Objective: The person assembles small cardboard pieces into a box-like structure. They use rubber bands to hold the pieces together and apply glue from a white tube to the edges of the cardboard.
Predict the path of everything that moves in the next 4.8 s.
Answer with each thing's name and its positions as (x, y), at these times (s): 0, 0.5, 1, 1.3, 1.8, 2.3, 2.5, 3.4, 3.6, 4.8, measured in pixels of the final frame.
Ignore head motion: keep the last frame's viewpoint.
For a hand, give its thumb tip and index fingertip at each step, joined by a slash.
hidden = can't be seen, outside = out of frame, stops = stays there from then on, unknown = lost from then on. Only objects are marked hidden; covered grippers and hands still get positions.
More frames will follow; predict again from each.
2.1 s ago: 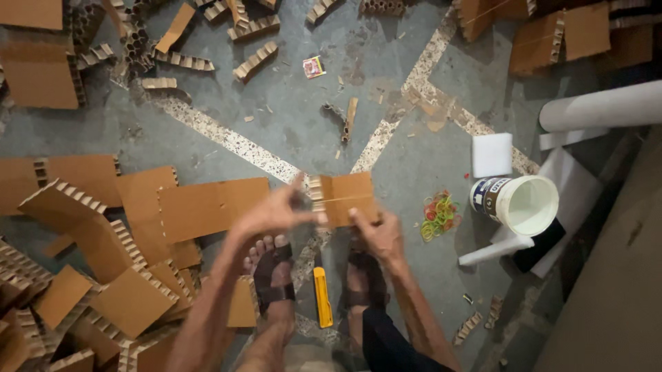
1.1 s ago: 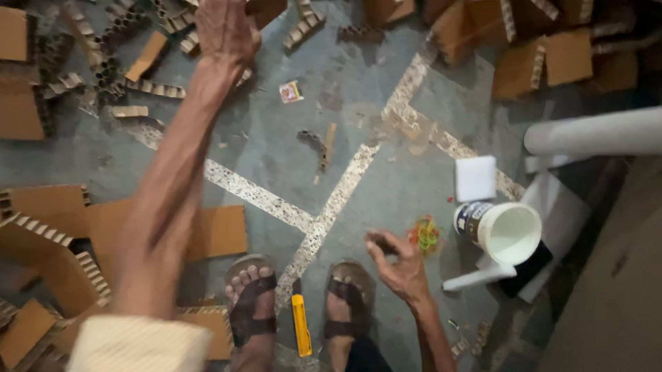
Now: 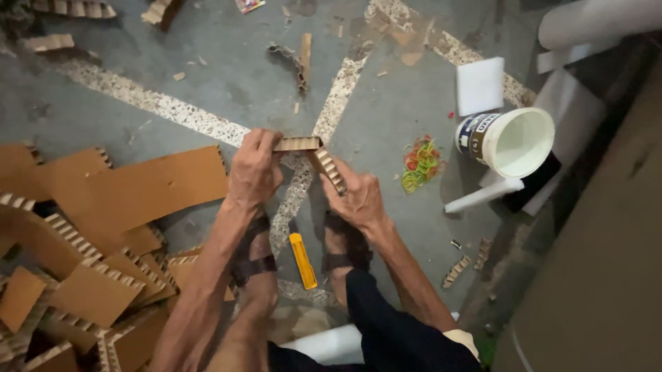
folded honeycomb cardboard piece: (313, 148) (311, 148) (309, 149) (306, 148) (302, 148) (306, 147) (303, 152) (303, 152) (303, 152) (311, 174)
red rubber band: hidden hidden hidden hidden hidden (347, 155) (326, 174) (296, 197) (297, 206) (309, 181)
left hand: (273, 153)/(278, 136) (273, 159)/(280, 136) (306, 170)/(280, 137) (308, 170)/(279, 137) (315, 170)/(279, 137) (315, 170)/(278, 132) (307, 174)/(283, 136) (258, 179)/(267, 142) (247, 195)/(258, 137) (290, 184)/(274, 168)
right hand: (326, 179)/(329, 155) (313, 184)/(328, 148) (328, 153)/(314, 136) (332, 160)/(316, 138) (446, 112)/(445, 111) (360, 155)/(362, 143) (333, 175)/(339, 151) (343, 196)/(336, 176) (338, 206)/(340, 146) (323, 180)/(328, 175)

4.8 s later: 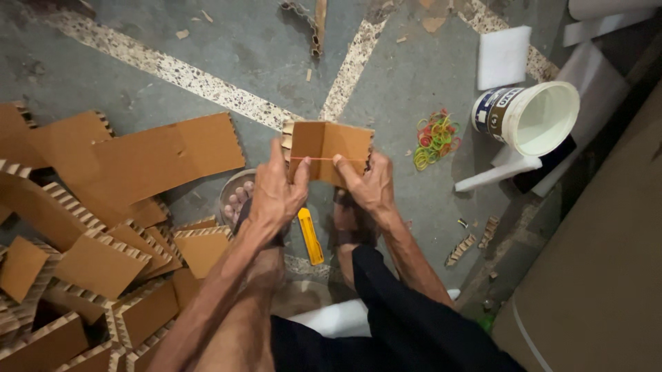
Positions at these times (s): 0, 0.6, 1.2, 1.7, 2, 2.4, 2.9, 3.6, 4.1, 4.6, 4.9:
folded honeycomb cardboard piece: (328, 152) (343, 139) hidden hidden hidden hidden hidden hidden hidden hidden hidden
scored honeycomb cardboard strip: (169, 157) (169, 157) (220, 143) (262, 171) (315, 137) (327, 151) (170, 155) stops
folded honeycomb cardboard piece: hidden hidden hidden hidden hidden outside (184, 31) (333, 122) (323, 125) stops
red rubber band: (325, 159) (344, 135) hidden hidden hidden hidden hidden hidden hidden hidden hidden
left hand: (305, 161)/(289, 143) (248, 165)/(193, 105) (205, 195)/(205, 153) (197, 153)/(235, 147) outside outside (128, 122)/(137, 59) (301, 131)/(307, 109) (332, 139)/(304, 115) stops
right hand: (339, 159)/(344, 154) (368, 130)/(371, 121) (432, 77)/(428, 49) (309, 142)/(301, 104) (353, 135)/(349, 114) (364, 151)/(358, 136) (318, 164)/(350, 107) (335, 156)/(346, 131) (347, 127)/(329, 114) (347, 138)/(332, 124) (410, 157)/(412, 150)

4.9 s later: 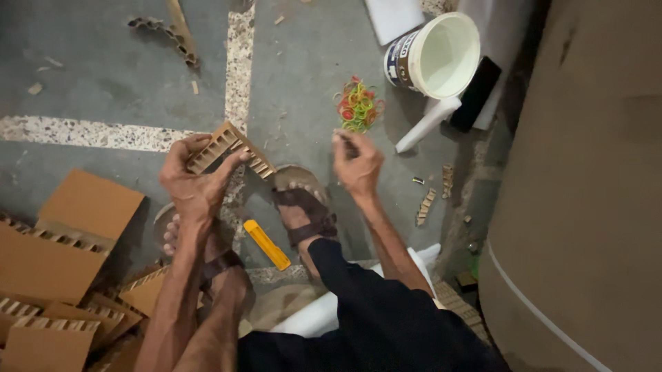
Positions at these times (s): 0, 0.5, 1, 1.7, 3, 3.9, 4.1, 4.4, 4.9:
folded honeycomb cardboard piece: (230, 142) (228, 141) (229, 146) (230, 145) (227, 141) (235, 165) stops
yellow-green rubber band: hidden (354, 137) (304, 158) (262, 207) hidden (247, 177) stops
left hand: (243, 155)/(209, 141) (243, 154)/(208, 141) (248, 158)/(190, 134) (220, 193)/(230, 167) (190, 183)/(185, 153) (227, 190)/(225, 202) stops
right hand: (337, 139)/(338, 131) (356, 134)/(361, 132) (314, 153)/(317, 151) (291, 182)/(278, 174) (254, 188)/(253, 146) (254, 170)/(260, 184) stops

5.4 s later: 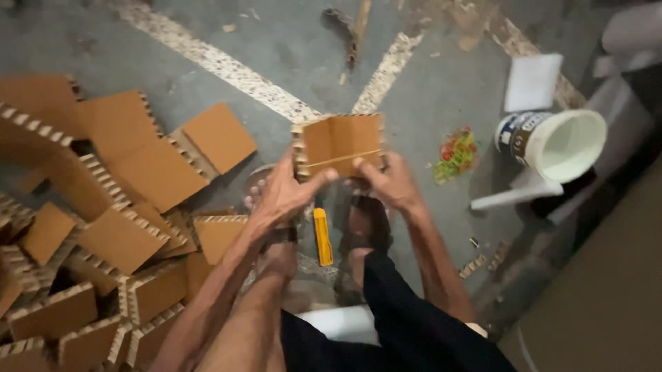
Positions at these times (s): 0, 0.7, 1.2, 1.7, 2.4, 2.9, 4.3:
scored honeycomb cardboard strip: (200, 151) (200, 151) (221, 174) (260, 164) (272, 147) (303, 163) (346, 189)
folded honeycomb cardboard piece: (338, 147) outside hidden hidden hidden hidden hidden
long white foam strip: (516, 195) (516, 195) (516, 195) (525, 196) (584, 145) (641, 164) (452, 214)
left hand: (328, 175)/(310, 138) (274, 191)/(220, 131) (318, 213)/(300, 162) (225, 153)/(226, 124) (243, 161)/(255, 138) (272, 187)/(283, 162) (316, 213)/(329, 190)
right hand: (360, 159)/(354, 157) (448, 84)/(428, 98) (430, 198)/(426, 172) (530, 208)/(513, 192) (569, 141)/(581, 141) (628, 157)/(614, 154) (403, 190)/(414, 183)

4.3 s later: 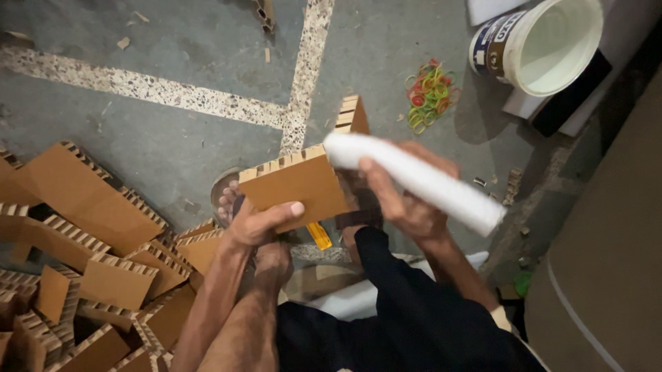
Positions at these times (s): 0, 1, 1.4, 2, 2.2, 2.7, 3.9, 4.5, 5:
scored honeycomb cardboard strip: (323, 170) (301, 170) (307, 176) (246, 134) (247, 144) (266, 146) (282, 128) (285, 141) (283, 129)
long white foam strip: (416, 181) (397, 190) (407, 154) (572, 150) (604, 74) (642, 29) (379, 214) (343, 183) (386, 225)
left hand: (291, 207)/(301, 177) (273, 210)/(280, 183) (273, 211)/(283, 184) (222, 175)/(231, 150) (226, 172)/(227, 147) (251, 173)/(246, 149) (282, 164)/(279, 155) (292, 171)/(288, 157) (279, 165)/(275, 155)
right hand: (361, 166)/(371, 155) (343, 181)/(347, 172) (348, 160)/(359, 149) (512, 124)/(533, 119) (556, 69)/(574, 68) (580, 34)/(602, 20) (340, 181)/(350, 165) (312, 150)/(316, 127) (342, 187)/(348, 174)

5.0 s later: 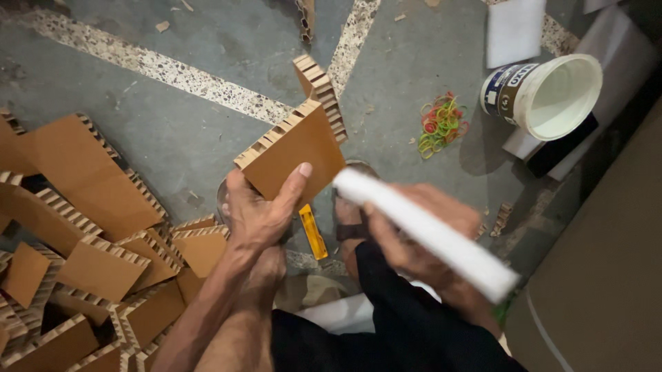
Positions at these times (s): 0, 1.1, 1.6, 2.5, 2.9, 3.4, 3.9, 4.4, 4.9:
scored honeycomb cardboard strip: (307, 134) outside stops
scored honeycomb cardboard strip: (88, 176) (88, 176) (146, 143) (252, 187) (246, 167) (315, 149) (334, 160) (337, 168) (324, 141)
long white foam strip: (426, 232) (432, 173) (534, 163) (598, 88) outside (571, 166) (432, 221) (438, 188) (466, 218)
left hand: (302, 168)/(298, 158) (170, 165)/(71, 150) (134, 192)/(128, 165) (187, 186)/(204, 180) (212, 195)/(219, 172) (266, 197)/(273, 167) (305, 213)/(310, 185) (307, 218)/(314, 192) (289, 196)/(294, 168)
right hand: (368, 196)/(376, 184) (387, 175)/(403, 175) (480, 147)/(501, 144) (565, 89)/(583, 84) (624, 99)/(618, 100) (540, 177)/(535, 176) (381, 186)/(393, 172) (383, 166)/(393, 147) (408, 205)/(418, 190)

